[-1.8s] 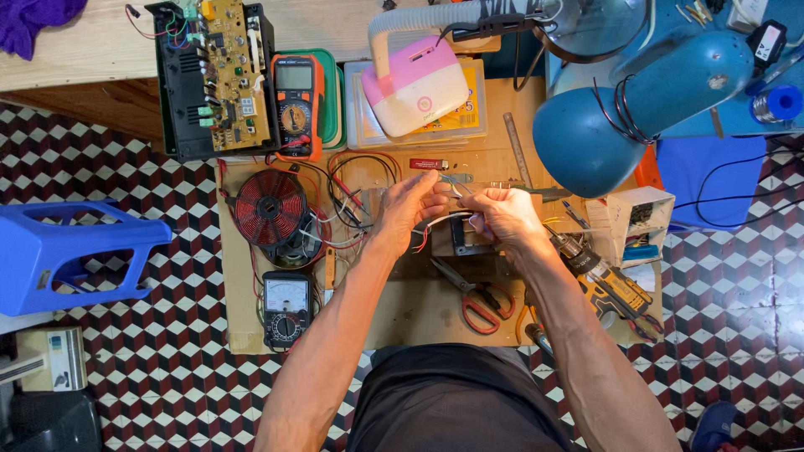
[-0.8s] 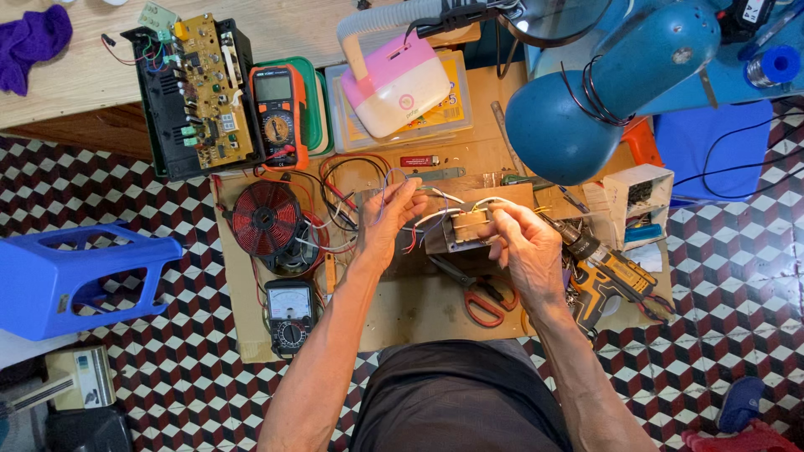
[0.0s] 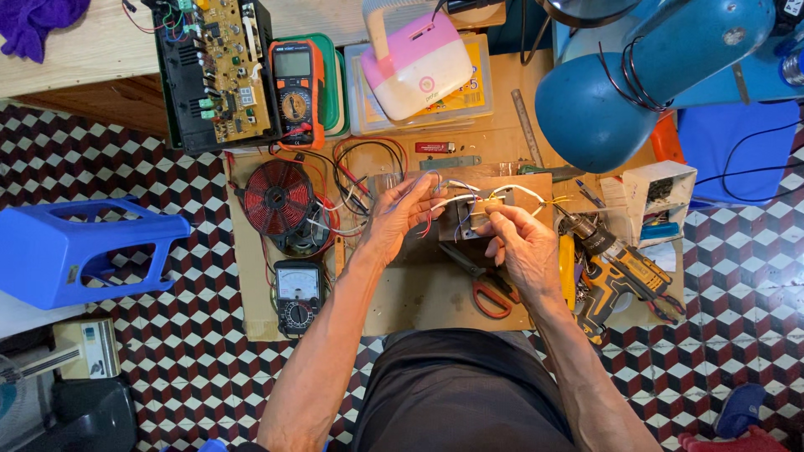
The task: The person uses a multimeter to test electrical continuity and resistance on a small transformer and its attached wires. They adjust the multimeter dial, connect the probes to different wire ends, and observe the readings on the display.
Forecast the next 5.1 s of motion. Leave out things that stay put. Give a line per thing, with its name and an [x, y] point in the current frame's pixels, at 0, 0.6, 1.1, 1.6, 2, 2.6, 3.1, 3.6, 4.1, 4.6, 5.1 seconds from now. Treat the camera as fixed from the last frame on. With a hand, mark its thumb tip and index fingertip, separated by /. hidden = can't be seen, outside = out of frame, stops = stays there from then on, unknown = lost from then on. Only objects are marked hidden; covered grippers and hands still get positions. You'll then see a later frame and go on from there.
small transformer with wire leads: [481, 216] [482, 214] [482, 214] [482, 215] [481, 218] [465, 218] [453, 217] [452, 216] [469, 224] [470, 218] [476, 219]
short white insulating sleeve: hidden hidden hidden hidden hidden [431, 212] [431, 212] [405, 207] [434, 179] [442, 174] [441, 166]
left hand: [422, 181]/[435, 179] [428, 186]/[439, 183] [428, 184]/[440, 179] [432, 188]/[440, 178] [432, 188]/[439, 179] [394, 191]/[404, 192] [420, 220]/[417, 228] [393, 197]/[386, 195] [429, 183]/[434, 180] [432, 184]/[435, 177] [434, 176]/[437, 172]
right hand: [497, 215]/[486, 210] [496, 218]/[485, 214] [497, 219]/[485, 214] [497, 221]/[485, 218] [497, 214]/[486, 210] [462, 181]/[462, 183] [455, 186]/[456, 187] [448, 195]/[454, 191] [462, 172]/[468, 178] [455, 183]/[463, 184] [447, 186]/[454, 154]

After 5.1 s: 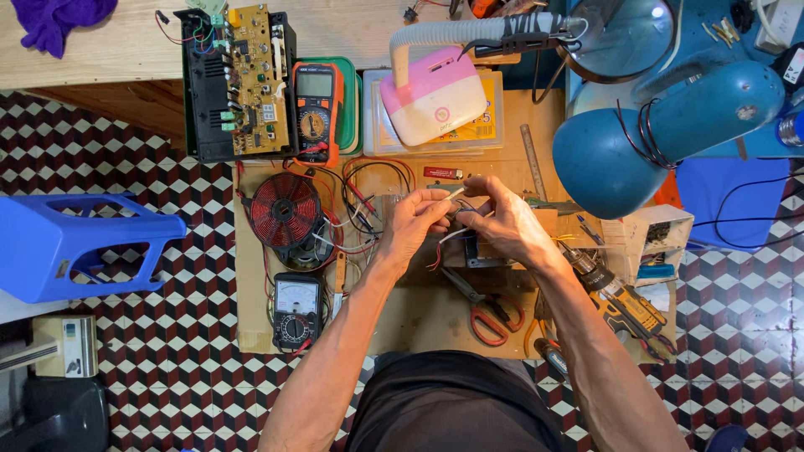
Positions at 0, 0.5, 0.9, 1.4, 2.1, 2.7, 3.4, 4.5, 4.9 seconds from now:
short white insulating sleeve: hidden [451, 210] [435, 217] [432, 217] [429, 212] [437, 218] [447, 216] [444, 212] [444, 210]
left hand: [446, 202]/[448, 197] [442, 194]/[445, 191] [427, 195]/[434, 195] [427, 195]/[433, 194] [433, 193]/[432, 187] [438, 195]/[437, 195] [446, 197]/[446, 197] [430, 205]/[435, 195] [429, 204]/[436, 195]
right hand: [459, 214]/[467, 182] [458, 203]/[455, 204] [464, 196]/[461, 201] [463, 197]/[459, 198] [461, 200]/[458, 197] [467, 209]/[464, 202] [466, 209]/[463, 197] [462, 216]/[459, 207] [460, 214]/[457, 205]

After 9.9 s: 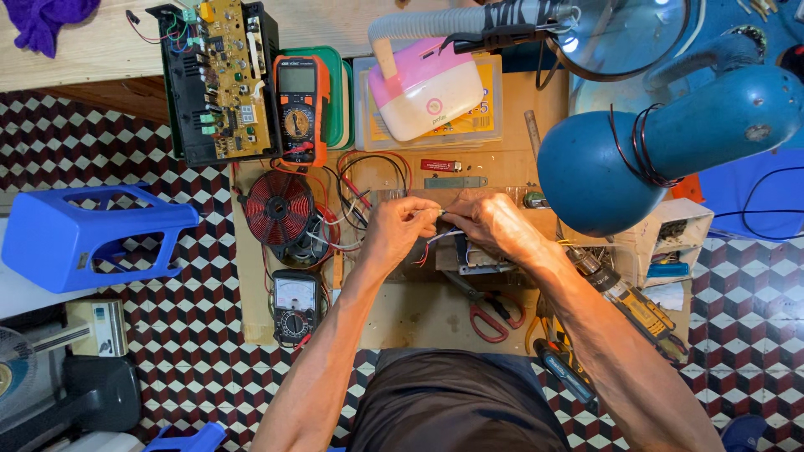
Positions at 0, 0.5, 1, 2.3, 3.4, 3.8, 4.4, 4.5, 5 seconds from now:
small transformer with wire leads: [480, 252] [483, 249] [483, 249] [507, 255] [487, 245] [487, 250] [487, 246] stops
left hand: [434, 210]/[436, 208] [419, 199]/[426, 199] [433, 220]/[438, 199] [522, 243]/[531, 227] [519, 192]/[514, 192] stops
right hand: [450, 222]/[453, 216] [549, 191]/[537, 183] [555, 293]/[542, 275] [572, 244]/[555, 234] [562, 267]/[563, 252] [546, 295]/[545, 278] [552, 300]/[548, 293] [551, 302]/[544, 298] [530, 314]/[519, 314]

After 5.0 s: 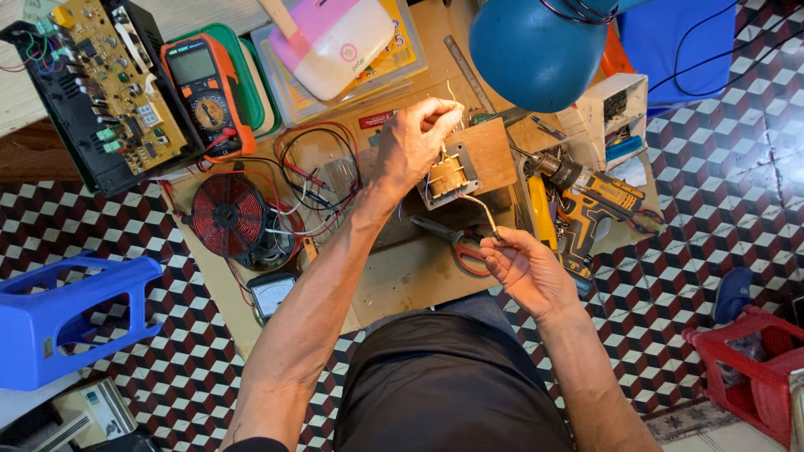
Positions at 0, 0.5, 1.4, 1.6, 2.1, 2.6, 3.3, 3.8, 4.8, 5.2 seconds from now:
left hand: [457, 114]/[457, 110] [459, 118]/[457, 113] [441, 97]/[440, 97] [445, 96]/[441, 98] [430, 106]/[430, 107] [426, 97]/[426, 86] [389, 112]/[393, 104] [434, 233]/[432, 216] [397, 218]/[410, 237] [436, 192]/[428, 170]
right hand: [509, 231]/[499, 235] [508, 227]/[507, 219] [447, 147]/[464, 137] [438, 128]/[447, 121] [441, 123]/[445, 120] [437, 129]/[442, 125] [470, 143]/[472, 121] [488, 219]/[483, 230] [493, 254]/[484, 261] [507, 266]/[496, 271]

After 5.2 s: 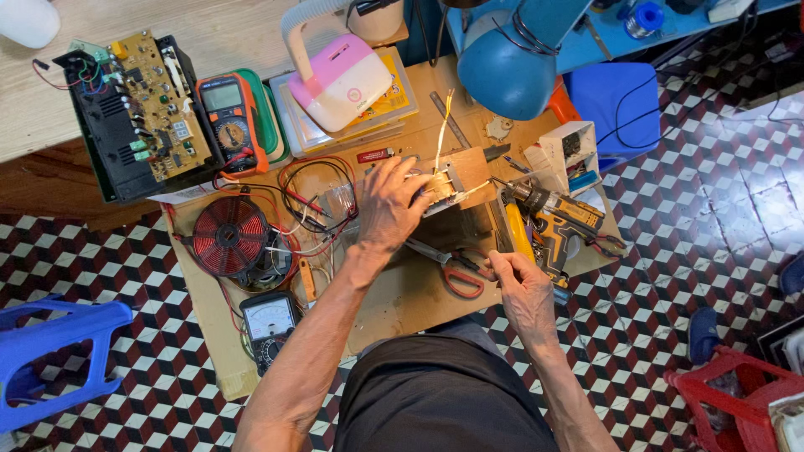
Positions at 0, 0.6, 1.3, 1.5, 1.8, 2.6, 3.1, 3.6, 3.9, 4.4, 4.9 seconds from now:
small transformer with wire leads: [438, 188] [456, 193] [448, 191] [450, 188] [459, 182] [462, 181] [465, 180] [470, 180] [470, 171] [476, 187] [476, 187]
left hand: [433, 197]/[427, 177] [410, 227]/[409, 216] [438, 218]/[435, 220] [437, 213]/[438, 214] [458, 212]/[462, 214] [494, 184]/[500, 191] [494, 184]/[499, 192] [496, 184]/[502, 191] [495, 195]/[497, 196] [466, 226]/[473, 229] [390, 245]/[400, 249]
right hand: [496, 257]/[487, 267] [542, 236]/[529, 245] [505, 195]/[500, 189] [507, 195]/[500, 185] [512, 192]/[506, 182] [517, 181]/[506, 190] [518, 181]/[508, 191] [520, 181]/[510, 191] [526, 196]/[515, 203] [543, 207]/[527, 197] [559, 160]/[549, 146]

